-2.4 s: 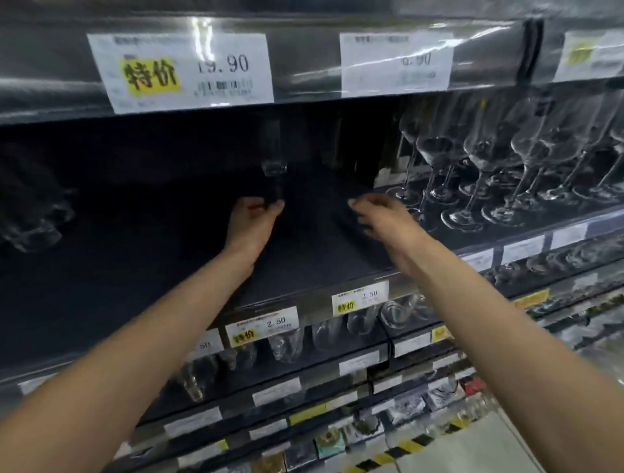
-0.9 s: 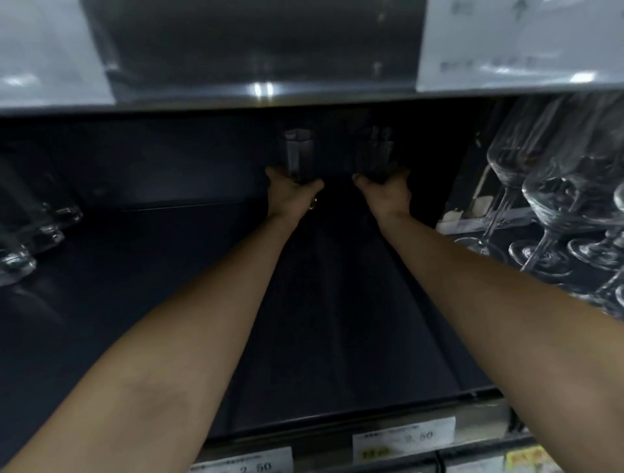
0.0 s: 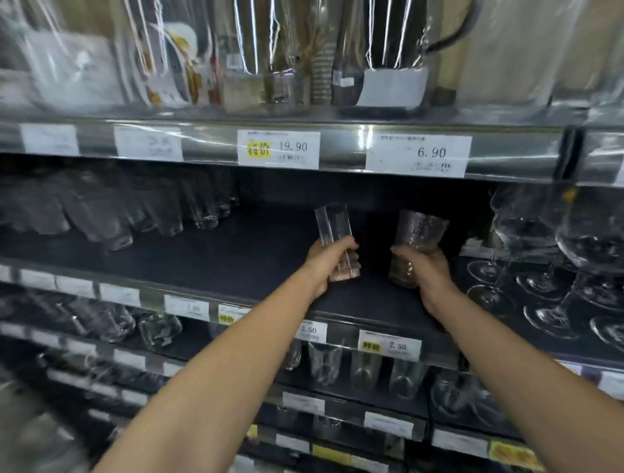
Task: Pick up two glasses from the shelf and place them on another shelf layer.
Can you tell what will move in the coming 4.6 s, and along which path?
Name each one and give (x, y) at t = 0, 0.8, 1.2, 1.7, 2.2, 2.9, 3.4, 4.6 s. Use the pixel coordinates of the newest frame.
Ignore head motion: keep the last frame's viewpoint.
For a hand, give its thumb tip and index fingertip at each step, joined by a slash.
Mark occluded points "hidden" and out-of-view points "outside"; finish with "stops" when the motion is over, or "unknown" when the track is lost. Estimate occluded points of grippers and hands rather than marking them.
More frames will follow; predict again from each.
narrow faceted clear glass: (337, 242) outside outside outside outside (18, 229) (20, 230) (2, 229)
gold-rimmed textured tumbler: (416, 248) (232, 325) (83, 339) (45, 303) (96, 241) (123, 223) (139, 221) (137, 221)
left hand: (358, 248)/(351, 245) (63, 346)/(61, 328) outside outside (12, 245)/(30, 235) (57, 233)/(65, 225) (58, 234)/(66, 227) (36, 225)/(51, 220)
right hand: (391, 247)/(402, 241) (193, 329)/(216, 304) (22, 343)/(101, 316) (2, 301)/(73, 281) (75, 247)/(103, 231) (107, 231)/(131, 219) (118, 229)/(155, 218) (178, 243)/(204, 235)

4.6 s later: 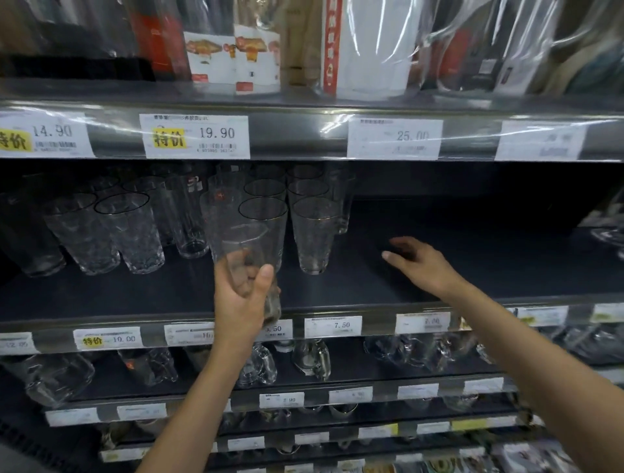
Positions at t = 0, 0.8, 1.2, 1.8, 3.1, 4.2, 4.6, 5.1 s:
narrow faceted clear glass: (253, 273) (364, 243) (361, 244) (350, 223) (344, 215) stops
left hand: (276, 259)/(252, 250) (390, 248)/(352, 235) (375, 262)/(342, 258) (360, 240)/(345, 253) (352, 234)/(335, 243) (320, 298)/(307, 278) (319, 300)/(308, 277) (318, 300)/(309, 274)
right hand: (382, 253)/(388, 241) (410, 259)/(410, 243) (410, 259)/(410, 242) (411, 258)/(411, 242) (410, 258)/(410, 242) (358, 247)/(373, 227) (334, 243)/(352, 218) (330, 241)/(345, 217)

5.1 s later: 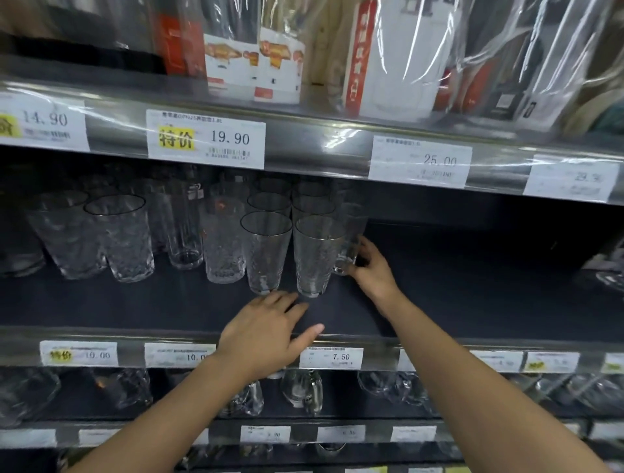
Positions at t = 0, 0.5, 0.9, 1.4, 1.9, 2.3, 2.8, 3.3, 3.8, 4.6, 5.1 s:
narrow faceted clear glass: (348, 239) (351, 241) (351, 241) (351, 240) (350, 239) (350, 239) (350, 239) (350, 239) (350, 238) (327, 242) (327, 242)
left hand: (320, 327)/(310, 297) (319, 326)/(308, 299) (319, 327)/(307, 299) (321, 327)/(308, 298) (321, 328)/(309, 298) (321, 327)/(306, 301) (321, 327)/(308, 299) (321, 325)/(308, 297) (318, 315)/(303, 309) (269, 225)/(280, 200) (274, 231)/(270, 223)
right hand: (333, 263)/(350, 238) (336, 265)/(352, 238) (333, 268)/(352, 239) (333, 270)/(352, 243) (335, 269)/(352, 246) (335, 269)/(355, 249) (335, 267)/(355, 248) (334, 267)/(355, 249) (335, 267)/(361, 244) (309, 228)/(305, 209) (304, 228)/(307, 219)

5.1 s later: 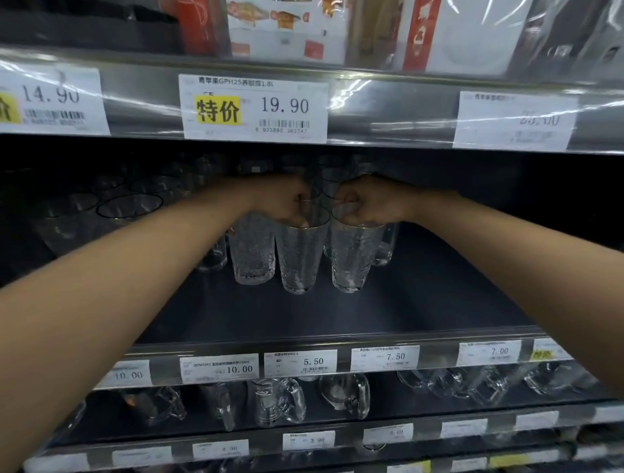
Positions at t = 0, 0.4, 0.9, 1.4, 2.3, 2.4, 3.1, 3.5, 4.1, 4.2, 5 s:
left hand: (305, 223)/(299, 214) (304, 224)/(301, 215) (303, 223)/(300, 216) (303, 224)/(301, 215) (169, 221)/(168, 197) (167, 223)/(166, 196) (163, 220)/(170, 190) stops
right hand: (339, 217)/(340, 207) (338, 217)/(335, 204) (339, 221)/(334, 207) (338, 221)/(334, 206) (228, 221)/(243, 210) (229, 221)/(239, 209) (227, 209)/(231, 206) (245, 209)/(237, 206) (242, 214)/(240, 208) (242, 215)/(241, 209) (216, 176)/(225, 180)

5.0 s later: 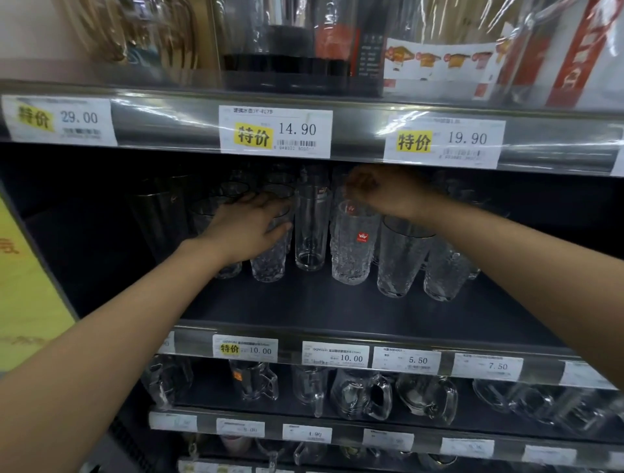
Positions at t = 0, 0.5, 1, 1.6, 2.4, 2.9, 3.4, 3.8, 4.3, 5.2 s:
left hand: (289, 222)/(292, 196) (287, 223)/(274, 204) (289, 222)/(279, 200) (289, 221)/(279, 197) (289, 222)/(279, 201) (248, 180)/(259, 172) (223, 202)/(227, 203) (228, 210)/(221, 208) (231, 212)/(228, 206) (220, 193)/(232, 194)
right hand: (341, 188)/(344, 191) (301, 204)/(307, 207) (310, 198)/(307, 200) (318, 201)/(313, 202) (319, 201)/(314, 198) unknown

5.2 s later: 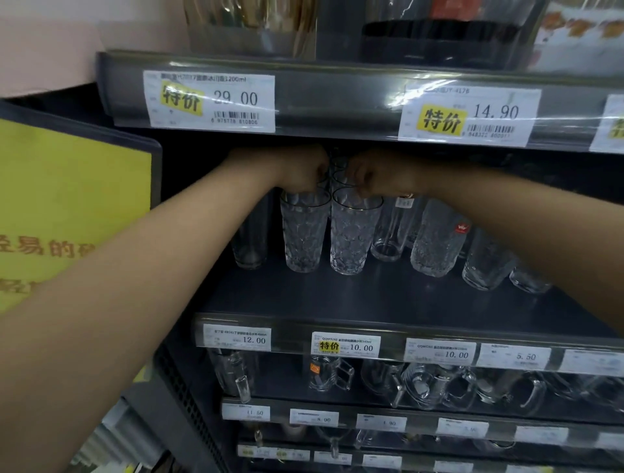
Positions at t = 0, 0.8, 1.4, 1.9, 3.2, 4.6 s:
smooth tapered glass with red logo: (251, 228) (244, 213) (250, 215) (257, 214) (250, 212) (249, 215)
left hand: (304, 181)/(312, 181) (258, 238)/(211, 214) (264, 235)/(231, 217) (276, 239)/(241, 218) (266, 239)/(236, 215) (260, 256)/(233, 236)
right hand: (359, 195)/(351, 183) (327, 329)/(335, 287) (325, 330)/(332, 283) (322, 328)/(332, 282) stops

